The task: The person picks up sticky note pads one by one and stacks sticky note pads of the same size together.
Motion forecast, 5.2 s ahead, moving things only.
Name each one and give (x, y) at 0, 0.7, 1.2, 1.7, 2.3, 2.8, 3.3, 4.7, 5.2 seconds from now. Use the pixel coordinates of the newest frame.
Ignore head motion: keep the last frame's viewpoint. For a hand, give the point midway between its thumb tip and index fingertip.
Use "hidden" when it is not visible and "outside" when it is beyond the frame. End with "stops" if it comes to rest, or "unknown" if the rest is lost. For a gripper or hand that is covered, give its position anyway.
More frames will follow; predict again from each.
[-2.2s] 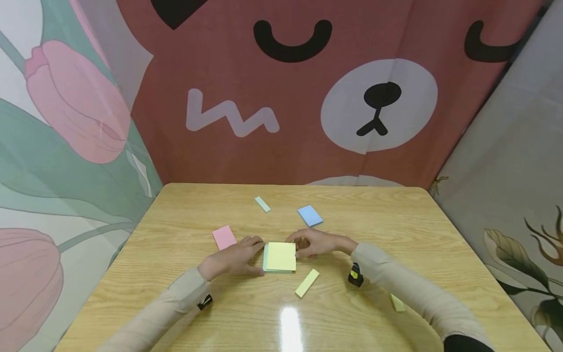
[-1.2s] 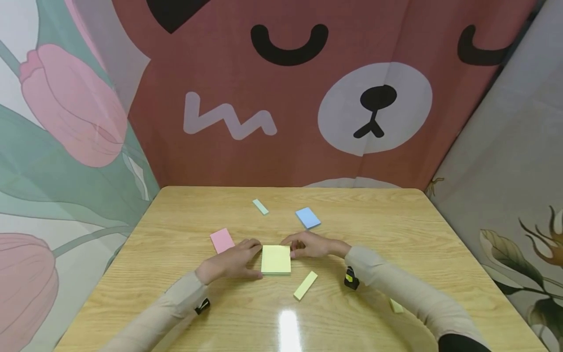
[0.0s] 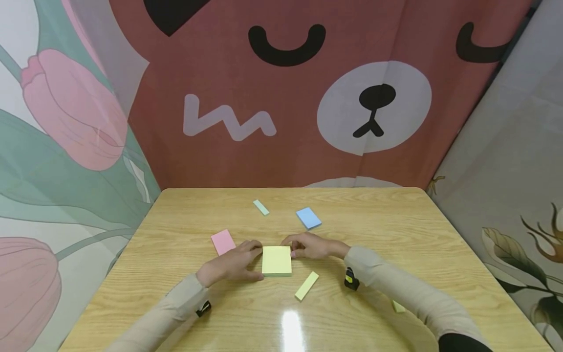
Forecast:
left hand: (266, 263) (266, 263) (265, 264) (264, 263) (265, 261) (269, 261) (273, 265) (287, 270) (293, 276)
right hand: (288, 252) (291, 250) (297, 247) (302, 247) (313, 254) (320, 258) (326, 263) (342, 265) (348, 269)

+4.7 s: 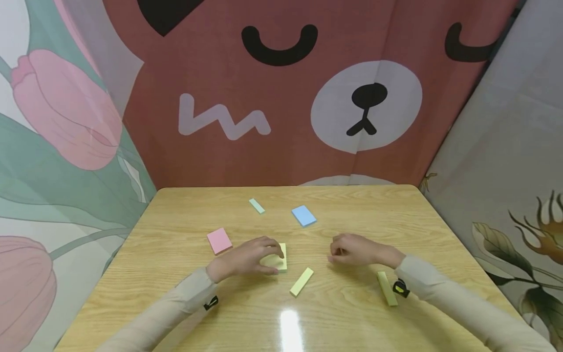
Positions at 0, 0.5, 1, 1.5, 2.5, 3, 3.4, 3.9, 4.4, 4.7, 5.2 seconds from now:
left hand: (282, 266) (288, 272) (293, 278) (298, 282) (303, 287) (304, 287) (305, 288) (306, 287) (307, 288) (308, 288) (313, 287)
right hand: (336, 261) (342, 264) (348, 267) (356, 270) (372, 274) stops

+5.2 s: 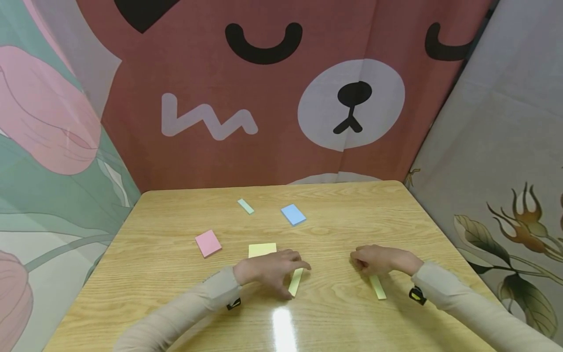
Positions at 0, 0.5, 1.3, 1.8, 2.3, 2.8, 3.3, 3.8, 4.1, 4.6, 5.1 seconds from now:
narrow yellow sticky note pad: (296, 280) (296, 277) (295, 273) (296, 267) (296, 262) (297, 259) stops
left hand: (304, 285) (303, 290) (301, 285) (302, 279) (302, 273) (303, 269) (303, 266) (303, 264) (301, 261) stops

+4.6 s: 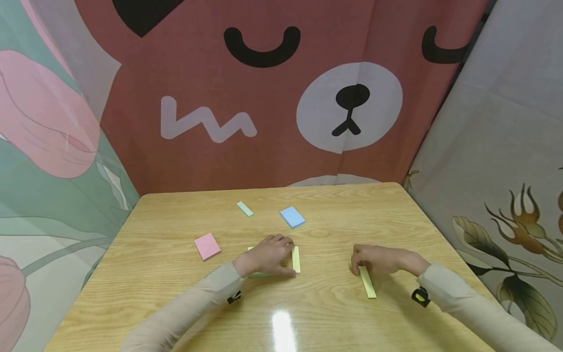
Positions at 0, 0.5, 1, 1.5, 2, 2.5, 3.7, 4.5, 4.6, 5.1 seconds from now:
narrow yellow sticky note pad: (367, 282) (366, 281) (366, 281) (365, 280) (362, 279) (355, 270) (346, 262) (340, 260) stops
right hand: (363, 272) (366, 276) (371, 276) (372, 277) (365, 277) (357, 269) (348, 264) (343, 263) stops

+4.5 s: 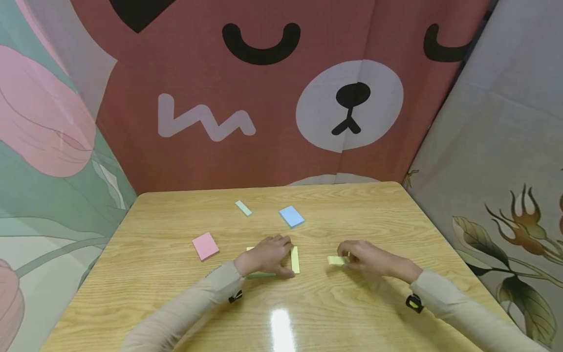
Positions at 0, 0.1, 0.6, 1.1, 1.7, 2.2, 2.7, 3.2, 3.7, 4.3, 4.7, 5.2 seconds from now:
narrow yellow sticky note pad: (340, 260) (339, 259) (339, 260) (338, 258) (333, 257) (330, 258) (327, 258) (324, 258) (319, 258) (313, 258) (308, 257) (304, 256)
right hand: (343, 263) (341, 262) (339, 263) (339, 261) (335, 259) (334, 260) (331, 260) (328, 260) (323, 259) (316, 260) (313, 258) (308, 262)

